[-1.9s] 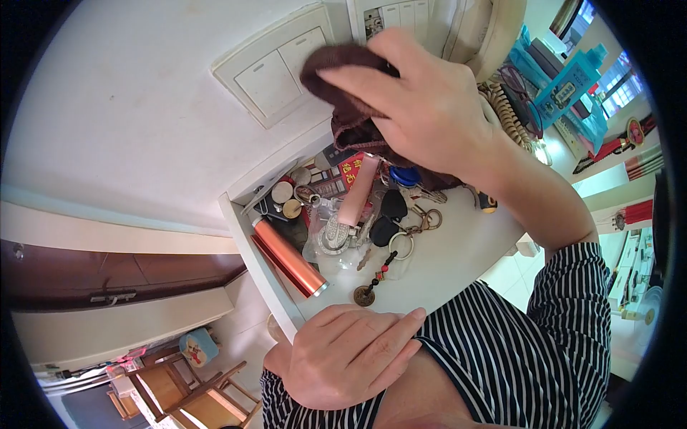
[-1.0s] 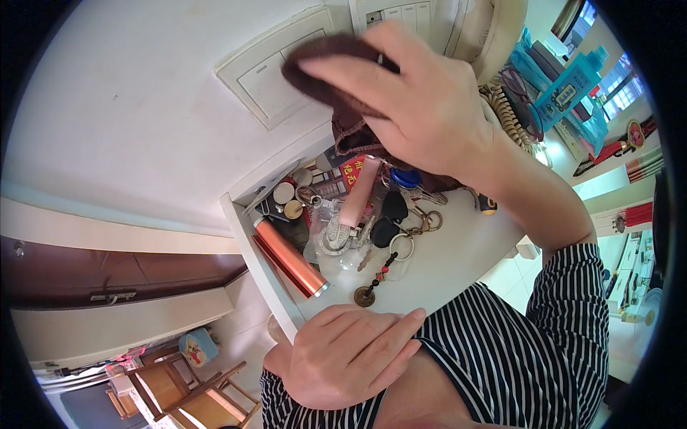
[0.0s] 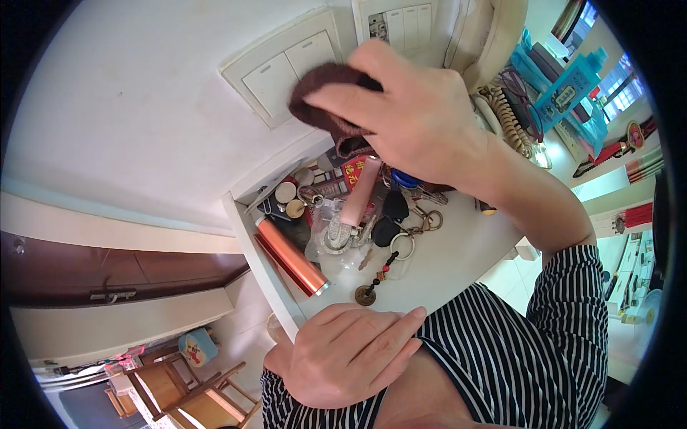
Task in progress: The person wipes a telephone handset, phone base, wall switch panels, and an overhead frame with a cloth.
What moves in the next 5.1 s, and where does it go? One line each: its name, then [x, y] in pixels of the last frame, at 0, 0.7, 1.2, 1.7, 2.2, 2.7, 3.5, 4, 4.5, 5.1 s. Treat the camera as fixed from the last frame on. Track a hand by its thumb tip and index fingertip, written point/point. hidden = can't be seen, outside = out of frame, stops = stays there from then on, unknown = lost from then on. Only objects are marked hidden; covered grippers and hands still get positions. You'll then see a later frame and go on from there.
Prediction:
dark brown cloth: [338, 102] [318, 103] [315, 111] [305, 102] [300, 105] [297, 132] [294, 110] [301, 133] [318, 87] [500, 61]
right hand: [353, 122]/[326, 99] [340, 121]/[298, 93] [348, 120]/[301, 95] [330, 125]/[294, 99] [330, 128]/[288, 101] [326, 152]/[286, 130] [325, 133]/[274, 103] [330, 150]/[291, 133] [338, 108]/[287, 75] unknown

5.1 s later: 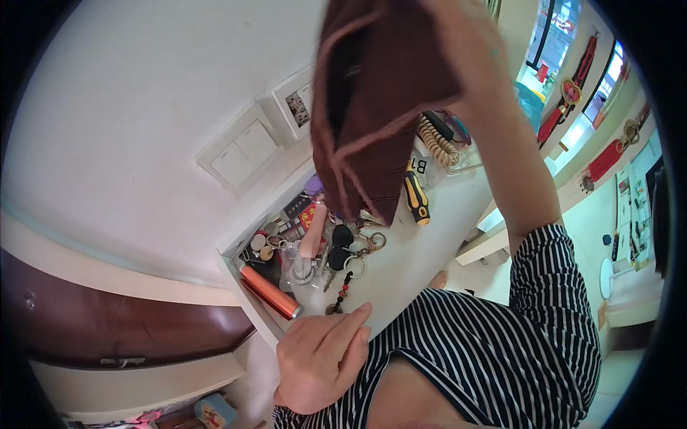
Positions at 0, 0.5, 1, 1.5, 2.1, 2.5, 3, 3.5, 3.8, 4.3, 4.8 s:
dark brown cloth: [370, 102] [582, 177] [514, 212] [474, 245] [525, 152] [503, 148] [504, 142] [503, 162] [545, 149] [536, 169] [534, 45]
left hand: [362, 330]/[366, 308] [352, 316]/[353, 297] [403, 321]/[376, 282] [457, 214]/[431, 188] [484, 183]/[482, 153] [474, 163]/[473, 143] [491, 95]/[456, 80] [477, 100]/[445, 81] [530, 127]/[525, 108] [525, 156]/[531, 146] [533, 45]/[528, 37]
right hand: [386, 1]/outside [611, 161]/[603, 120] [519, 222]/[515, 162] [538, 246]/[529, 231] [524, 161]/[524, 136] [508, 162]/[506, 153] [512, 164]/[510, 149] [504, 158]/[495, 148] [548, 135]/[541, 117] [597, 198]/[592, 153] [629, 198]/[629, 185]

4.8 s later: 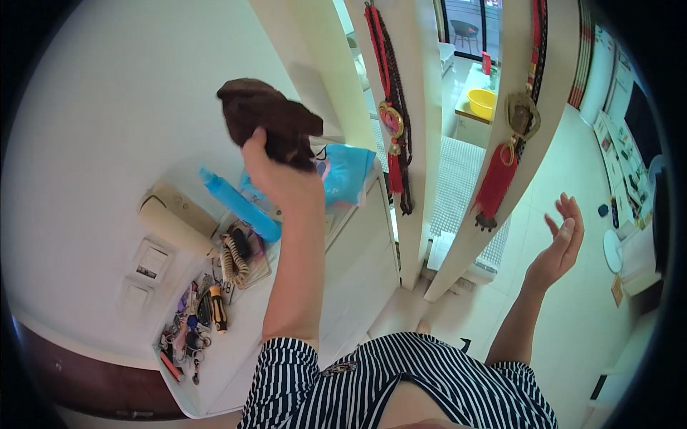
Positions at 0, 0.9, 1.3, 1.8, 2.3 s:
dark brown cloth: [270, 121] outside hidden outside hidden
left hand: [258, 130]/[263, 116] outside unknown
right hand: [569, 222]/[569, 196] [505, 188]/[506, 175] [497, 192]/[502, 183] [496, 196]/[499, 189] [521, 203]/[508, 196]

